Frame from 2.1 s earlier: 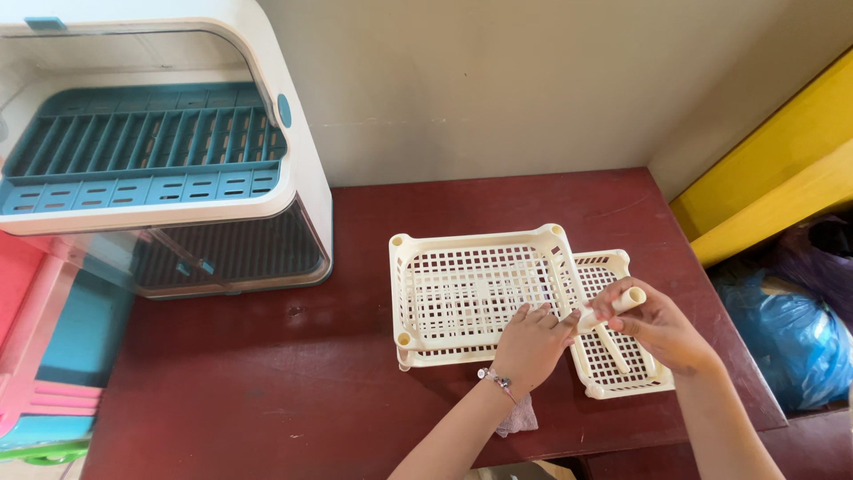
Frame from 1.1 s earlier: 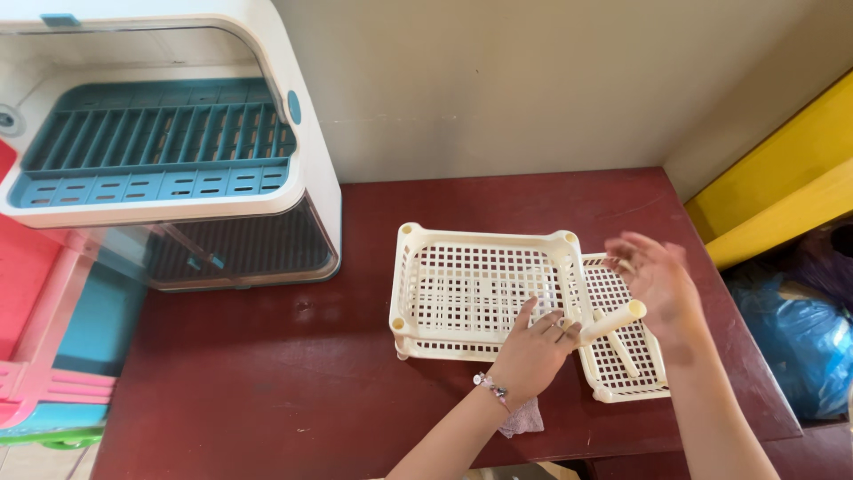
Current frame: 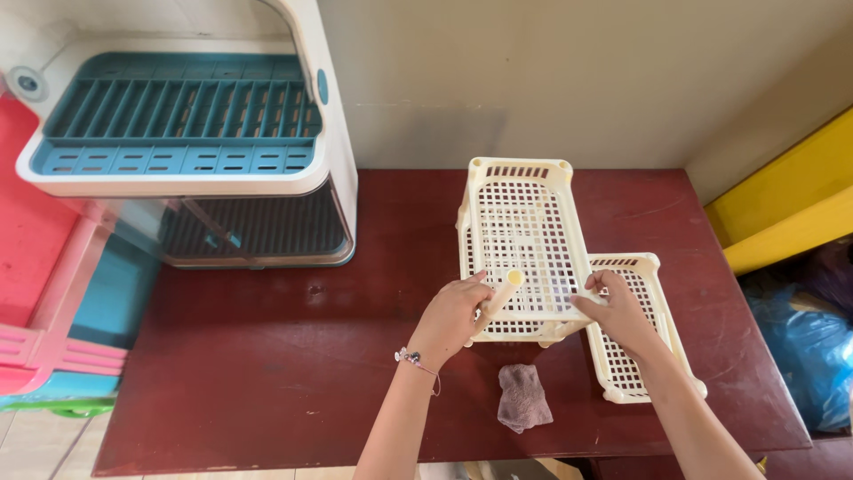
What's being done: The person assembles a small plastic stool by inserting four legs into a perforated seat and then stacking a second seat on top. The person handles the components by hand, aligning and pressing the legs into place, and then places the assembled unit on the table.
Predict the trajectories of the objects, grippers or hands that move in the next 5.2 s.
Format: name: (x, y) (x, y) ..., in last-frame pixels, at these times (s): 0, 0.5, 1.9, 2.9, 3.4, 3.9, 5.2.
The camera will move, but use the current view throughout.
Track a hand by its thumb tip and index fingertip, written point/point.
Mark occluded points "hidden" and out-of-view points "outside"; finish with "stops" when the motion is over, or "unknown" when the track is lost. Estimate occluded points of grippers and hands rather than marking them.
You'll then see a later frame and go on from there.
cream plastic tube leg: (500, 297) (500, 299) (442, 249) stops
cream plastic tube leg: hidden hidden (624, 334) (567, 299) (559, 316) (552, 326) (543, 326)
left hand: (488, 306)/(490, 301) (515, 305)/(514, 273) (538, 328)/(520, 330) (529, 361)/(522, 334) (532, 361)/(523, 338) (531, 357)/(521, 338) (539, 349)/(512, 340)
right hand: (572, 299)/(587, 290) (564, 304)/(570, 287) (601, 297)/(614, 286) (567, 318)/(560, 290) (565, 331)/(550, 320) (541, 344)/(551, 326) (597, 246)/(598, 226)

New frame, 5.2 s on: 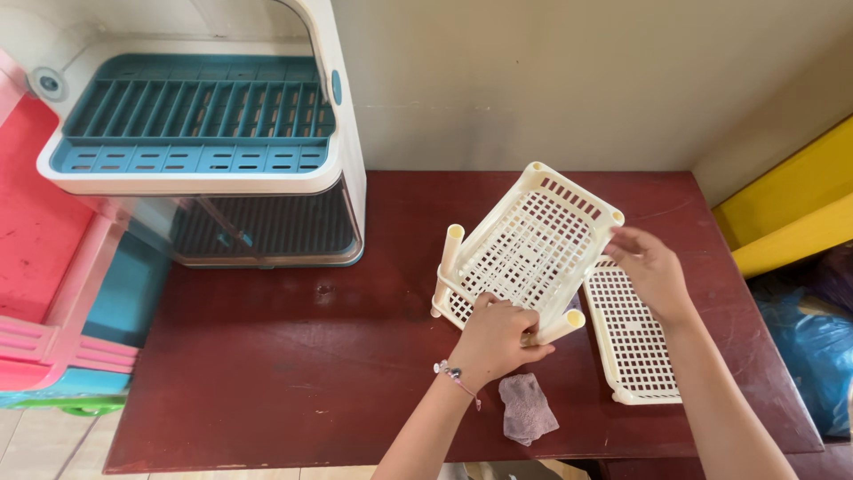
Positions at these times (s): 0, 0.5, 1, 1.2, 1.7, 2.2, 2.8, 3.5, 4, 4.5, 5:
cream two-tier perforated plastic rack: (530, 253) (505, 258) (513, 273) (521, 276) stops
cream plastic tube leg: (450, 249) (411, 206) (435, 185) (441, 192) stops
cream plastic tube leg: (558, 329) (467, 307) (436, 292) (450, 303) stops
cream plastic tube leg: hidden hidden hidden hidden hidden (666, 289) (662, 298) (662, 296) (665, 304) (656, 308) (653, 303)
left hand: (552, 353)/(525, 343) (472, 334)/(464, 325) (533, 290)/(519, 260) (546, 298)/(543, 268) (586, 328)/(581, 313) (581, 331)/(578, 322) (611, 330)/(603, 319) stops
right hand: (609, 251)/(609, 231) (600, 260)/(608, 239) (601, 311)/(611, 271) (609, 310)/(616, 270) (618, 324)/(628, 303) (659, 287)/(649, 284) (653, 313)/(652, 300) (648, 313)/(644, 305) (655, 321)/(648, 309) (643, 319)/(636, 308) (632, 313)/(631, 290)

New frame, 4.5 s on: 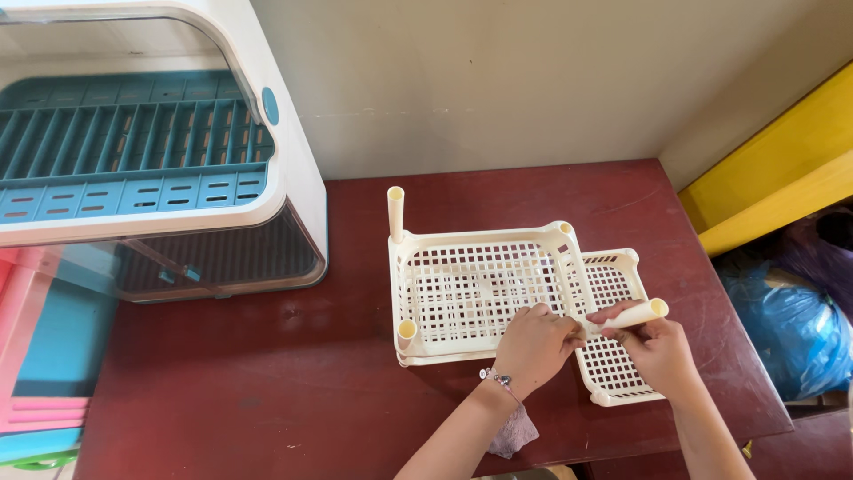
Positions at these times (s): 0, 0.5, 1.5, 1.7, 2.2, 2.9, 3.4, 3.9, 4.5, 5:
left hand: (582, 343)/(574, 338) (584, 345)/(574, 335) (613, 356)/(592, 315) (622, 334)/(606, 323) (608, 331)/(609, 325) (618, 326)/(608, 313) (609, 327)/(616, 313) (619, 332)/(601, 321) (604, 332)/(612, 320) (571, 349)/(588, 336)
right hand: (615, 329)/(608, 319) (602, 328)/(601, 302) (645, 324)/(630, 287) (643, 323)/(624, 305) (630, 319)/(633, 300) (642, 315)/(626, 297) (621, 314)/(633, 295) (640, 321)/(619, 304) (618, 316)/(634, 300) (591, 262)/(589, 243)

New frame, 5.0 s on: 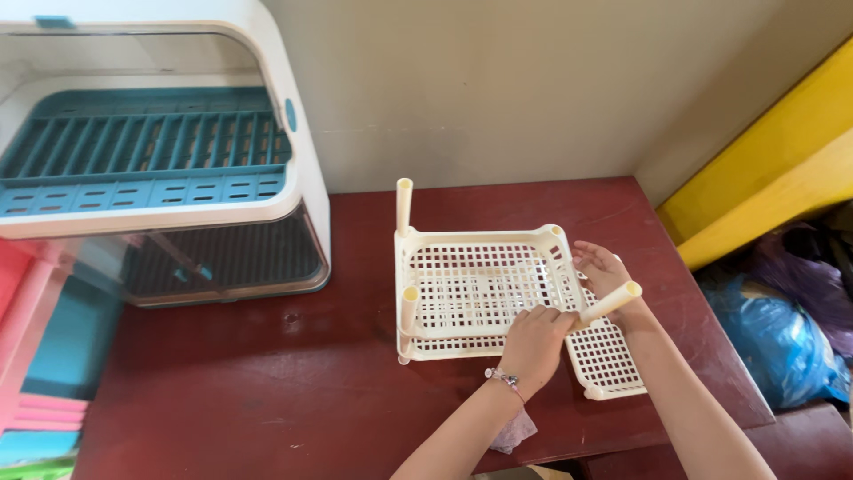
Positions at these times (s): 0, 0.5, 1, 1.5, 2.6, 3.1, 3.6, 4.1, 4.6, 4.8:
cream two-tier perforated plastic rack: (486, 291) (484, 271) (480, 259) (472, 257) (485, 268) stops
cream plastic tube leg: (404, 205) (437, 156) (480, 139) (481, 144) (534, 157) stops
cream plastic tube leg: (408, 309) (395, 219) (403, 173) (399, 173) (440, 158) stops
cream plastic tube leg: (608, 304) (583, 304) (512, 313) (500, 316) (463, 322) (463, 322) (463, 323) (463, 324) (458, 313) (458, 317)
left hand: (559, 332)/(574, 319) (533, 329)/(541, 326) (469, 317)/(483, 322) (512, 322)/(510, 298) (475, 316)/(479, 312) (474, 317)/(479, 311) (473, 317)/(477, 312) (474, 317)/(477, 313) (474, 306)/(450, 280) (492, 313)/(458, 306)
right hand: (575, 257)/(572, 242) (571, 277)/(583, 240) (562, 286)/(574, 270) (549, 280)/(546, 261) (543, 318)/(535, 305) (545, 319)/(535, 306) (542, 317)/(534, 304) (538, 316)/(533, 303) (573, 296)/(586, 275) (595, 327)/(607, 299)

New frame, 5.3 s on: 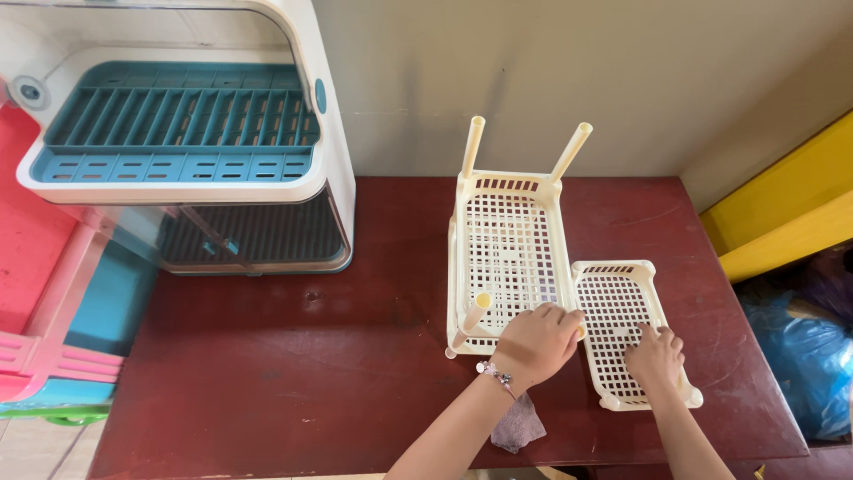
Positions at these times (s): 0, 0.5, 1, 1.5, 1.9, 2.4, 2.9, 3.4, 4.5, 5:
cream plastic tube leg: hidden (651, 346) (627, 284) (621, 291) (620, 293) (618, 292) (617, 295) (614, 300) (614, 321) (602, 319)
left hand: (579, 332)/(578, 313) (579, 334)/(575, 317) (578, 333)/(572, 329) (577, 333)/(567, 329) (577, 332)/(574, 317) (575, 332)/(574, 318) (579, 334)/(572, 321) (585, 351)/(573, 316) (580, 344)/(572, 313) (582, 343)/(570, 314)
right hand: (630, 348)/(643, 321) (645, 330)/(663, 307) (625, 286)/(632, 262) (619, 295)/(623, 271) (619, 296)/(621, 272) (617, 296)/(617, 270) (615, 301)/(613, 271) (612, 303)/(612, 272) (614, 337)/(599, 322) (595, 331)/(596, 313)

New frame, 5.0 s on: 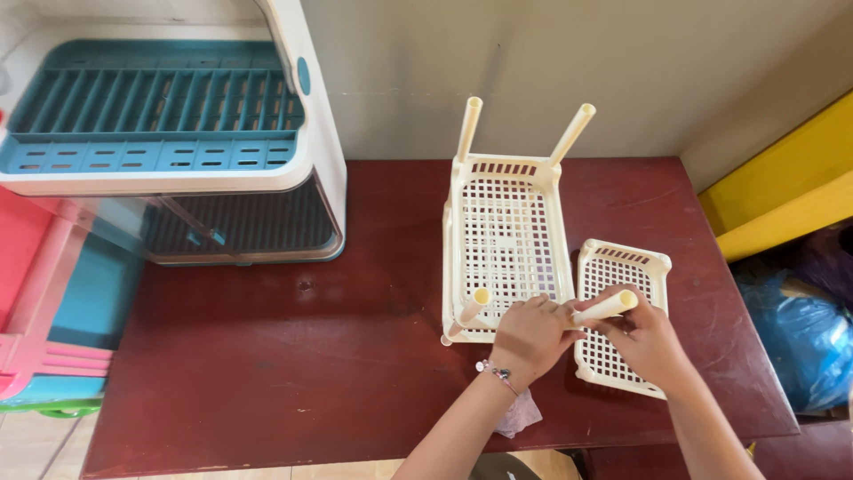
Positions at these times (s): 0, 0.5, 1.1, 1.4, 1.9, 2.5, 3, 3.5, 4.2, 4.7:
right hand: (596, 323)/(597, 304) (589, 324)/(594, 290) (601, 317)/(597, 299) (591, 312)/(606, 293) (600, 314)/(585, 303) (584, 326)/(588, 292) (608, 305)/(591, 289) (603, 315)/(595, 281) (582, 317)/(601, 299) (594, 313)/(582, 302)

